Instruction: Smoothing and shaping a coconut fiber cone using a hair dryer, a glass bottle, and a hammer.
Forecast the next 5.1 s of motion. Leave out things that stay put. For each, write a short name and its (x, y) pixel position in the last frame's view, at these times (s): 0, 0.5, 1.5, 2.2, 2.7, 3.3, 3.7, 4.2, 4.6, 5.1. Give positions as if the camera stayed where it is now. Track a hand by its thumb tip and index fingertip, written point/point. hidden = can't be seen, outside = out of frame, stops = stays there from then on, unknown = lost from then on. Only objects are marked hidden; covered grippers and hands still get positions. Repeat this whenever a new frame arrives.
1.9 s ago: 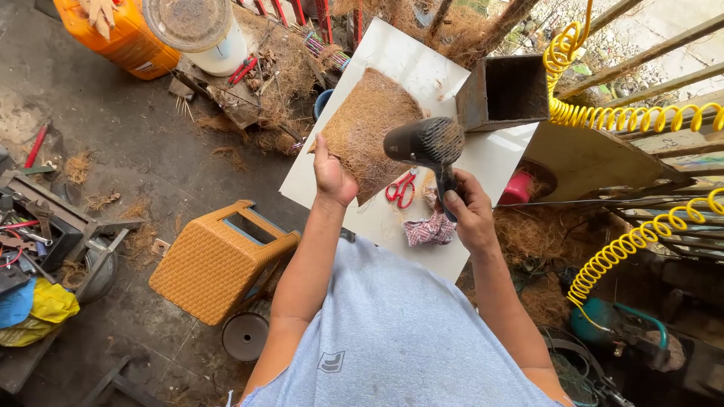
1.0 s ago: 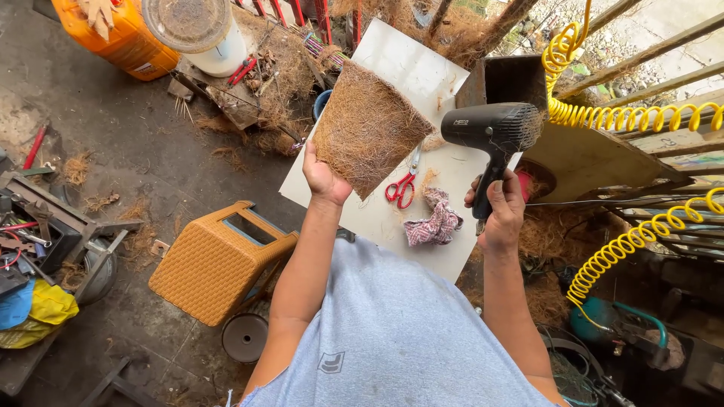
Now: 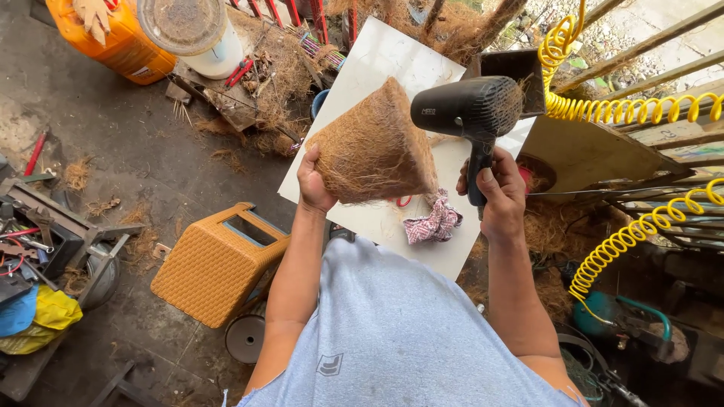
coconut fiber cone: (374, 147) (368, 148) (361, 134) (374, 140) (356, 137) (356, 134) (353, 135) (363, 161) (363, 149) (367, 146)
black hair dryer: (469, 113) (473, 102) (453, 113) (447, 94) (440, 108) (427, 142) (410, 148) (416, 143) (411, 158) (422, 154)
left hand: (314, 145)/(337, 133) (304, 150)/(328, 135) (329, 151)/(346, 137) (340, 164)/(355, 158) (314, 151)/(330, 133) (311, 147)/(325, 129) (300, 142)/(326, 125) (340, 152)/(346, 146) (338, 154)/(352, 146) (343, 150)/(362, 138)
right hand: (485, 169)/(477, 149) (488, 156)/(476, 145) (466, 167)/(462, 154) (465, 147)/(462, 134) (458, 158)/(456, 146) (448, 187)/(442, 173) (435, 195)/(431, 179) (436, 188)/(433, 174) (435, 200)/(432, 185) (442, 198)/(440, 183)

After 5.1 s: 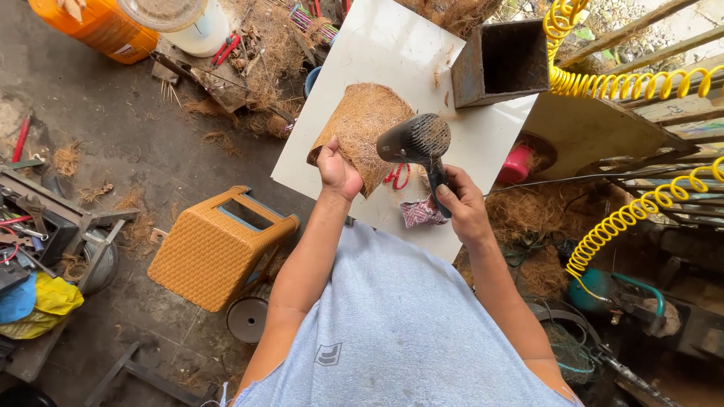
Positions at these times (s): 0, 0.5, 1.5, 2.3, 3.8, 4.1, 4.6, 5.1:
coconut fiber cone: (361, 130) (373, 133) (397, 152) (456, 287) outside (394, 403) (431, 363) (334, 144)
black hair dryer: (416, 144) (424, 134) (492, 57) (482, 27) (482, 27) (482, 27) (482, 27) hidden
green glass bottle: hidden hidden hidden outside outside outside outside (387, 181)
left hand: (336, 135)/(355, 121) (350, 137)/(368, 128) (361, 161)/(378, 147) (442, 247)/(450, 264) outside (403, 377)/(397, 378) (428, 337)/(426, 347) (288, 127)/(331, 139)
right hand: (439, 186)/(437, 170) (451, 176)/(447, 161) (510, 79)/(511, 71) (433, 357)/(439, 357) outside outside outside (370, 224)/(398, 209)

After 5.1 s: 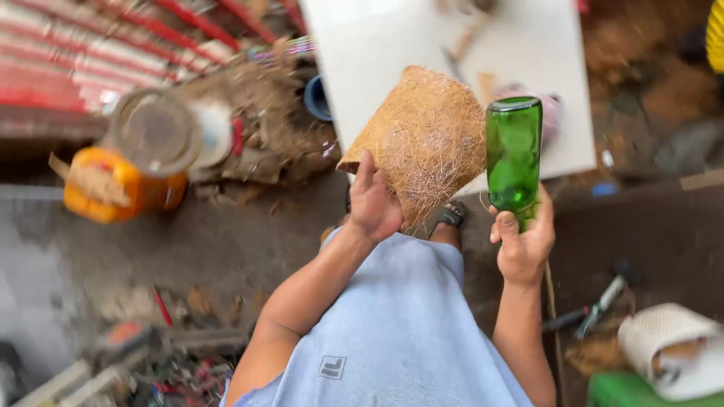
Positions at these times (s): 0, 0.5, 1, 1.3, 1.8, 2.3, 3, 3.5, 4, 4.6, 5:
coconut fiber cone: (421, 145) (307, 150) (196, 177) (159, 180) (185, 206) (183, 247) (186, 258) (183, 257) (189, 245) (173, 255) (195, 228)
green glass bottle: (514, 156) (366, 129) (198, 146) (180, 146) (160, 197) (158, 272) (153, 309) (142, 316) (137, 319) (146, 294) (149, 293)
left hand: (367, 151)/(414, 142) (257, 170)/(289, 141) (146, 197)/(181, 172) (117, 200)/(151, 166) (151, 234)/(171, 204) (157, 268)/(178, 242) (153, 299)/(181, 257) (166, 293)/(192, 249) (164, 295)/(188, 253) (157, 281)/(179, 241) (165, 272)/(175, 244)
right hand: (504, 211)/(524, 181) (406, 164)/(406, 144) (274, 157)/(273, 142) (253, 156)/(255, 142) (240, 191)/(233, 166) (243, 254)/(223, 233) (241, 279)/(215, 258) (233, 280)/(207, 261) (230, 281)/(205, 262) (237, 260)/(217, 238) (242, 264)/(220, 242)

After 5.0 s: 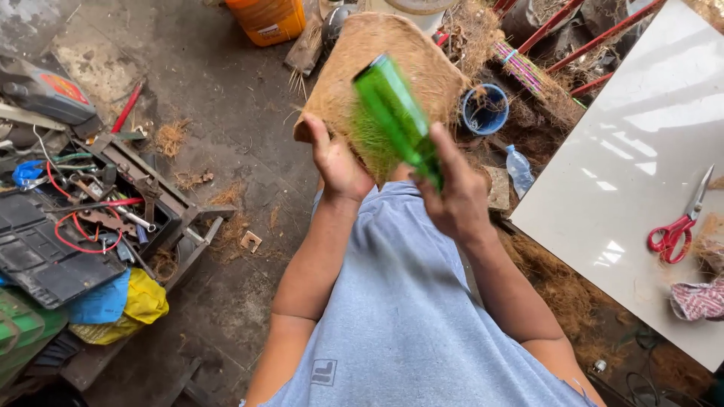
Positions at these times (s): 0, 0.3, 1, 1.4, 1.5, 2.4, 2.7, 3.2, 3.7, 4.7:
coconut fiber cone: (379, 88) (373, 106) (409, 91) (412, 87) (391, 100) (399, 85) (404, 94) (405, 102) (404, 109) (391, 112)
green glass bottle: (396, 115) (422, 98) (414, 128) (399, 135) (445, 102) (430, 109) (507, 72) (522, 87) (536, 83) (505, 88)
left hand: (304, 113)/(322, 90) (318, 106)/(340, 83) (342, 106)/(350, 87) (352, 101)/(357, 79) (344, 105)/(362, 78) (334, 105)/(395, 72) (330, 108)/(389, 76) (307, 149)/(354, 123) (286, 174)/(334, 147) (282, 194)/(328, 167)
right hand: (414, 176)/(437, 127) (428, 164)/(456, 119) (433, 184)/(456, 139) (429, 183)/(450, 140) (451, 163)/(487, 118) (445, 167)/(471, 122) (499, 137)/(546, 93) (506, 151)/(564, 120) (518, 144)/(548, 111) (494, 150)/(543, 118)

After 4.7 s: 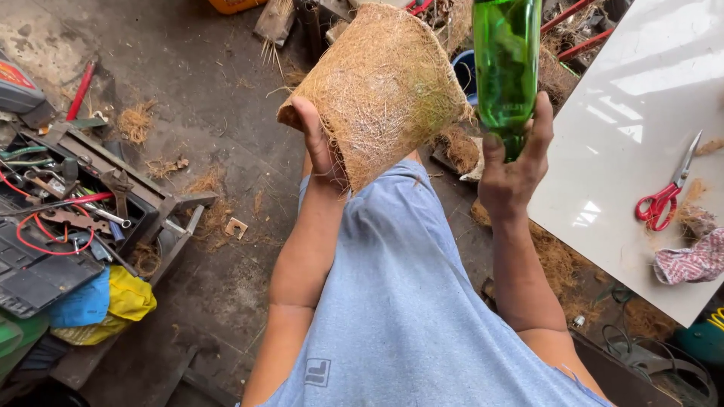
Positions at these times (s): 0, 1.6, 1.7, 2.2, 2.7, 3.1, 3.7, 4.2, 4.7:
coconut fiber cone: (378, 93) (355, 104) (356, 100) (370, 92) (359, 110) (354, 107) (353, 104) (353, 102) (338, 95)
green glass bottle: (506, 66) (441, 96) (398, 121) (361, 146) (491, 70) (445, 85) (438, 88) (466, 66) (499, 90)
left hand: (265, 189)/(312, 156) (293, 111)/(320, 114) (296, 109)/(324, 95) (292, 114)/(314, 85) (269, 123)/(324, 83) (273, 119)/(331, 81) (284, 112)/(325, 76) (294, 107)/(316, 76) (265, 111)/(300, 71)
right hand: (493, 134)/(548, 100) (444, 156)/(482, 118) (417, 176)/(441, 141) (399, 187)/(416, 149) (479, 130)/(509, 92) (459, 144)/(490, 106) (427, 151)/(446, 116) (397, 122)/(424, 106) (439, 160)/(459, 144)

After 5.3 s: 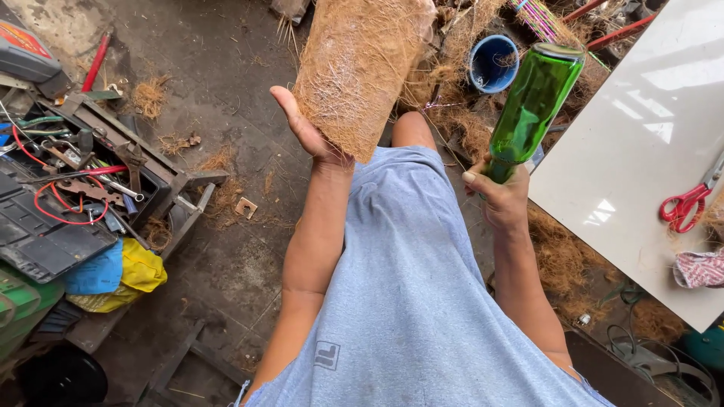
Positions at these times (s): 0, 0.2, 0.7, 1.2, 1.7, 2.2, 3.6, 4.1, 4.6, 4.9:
coconut fiber cone: (359, 70) (323, 67) (332, 71) (350, 77) (345, 85) (349, 93) (371, 80) (372, 81) (370, 112) (370, 117)
green glass bottle: (534, 106) (523, 122) (531, 90) (467, 37) (466, 43) (437, 63) (482, 17) (491, 20) (448, 33) (449, 45)
left hand: (274, 89)/(314, 48) (246, 89)/(283, 46) (257, 89)/(293, 49) (272, 105)/(310, 65) (272, 106)/(305, 73) (280, 102)/(330, 69) (340, 125)/(332, 133) (378, 155)/(374, 108) (304, 118)/(330, 104) (313, 115)/(330, 92)
right hand: (463, 175)/(482, 158) (466, 180)/(487, 169) (468, 149)/(487, 136) (477, 108)/(515, 54) (461, 105)/(506, 69) (453, 123)/(487, 77) (475, 60)/(519, 5) (475, 57)/(488, 36) (430, 89)/(456, 62) (422, 107)/(460, 75)

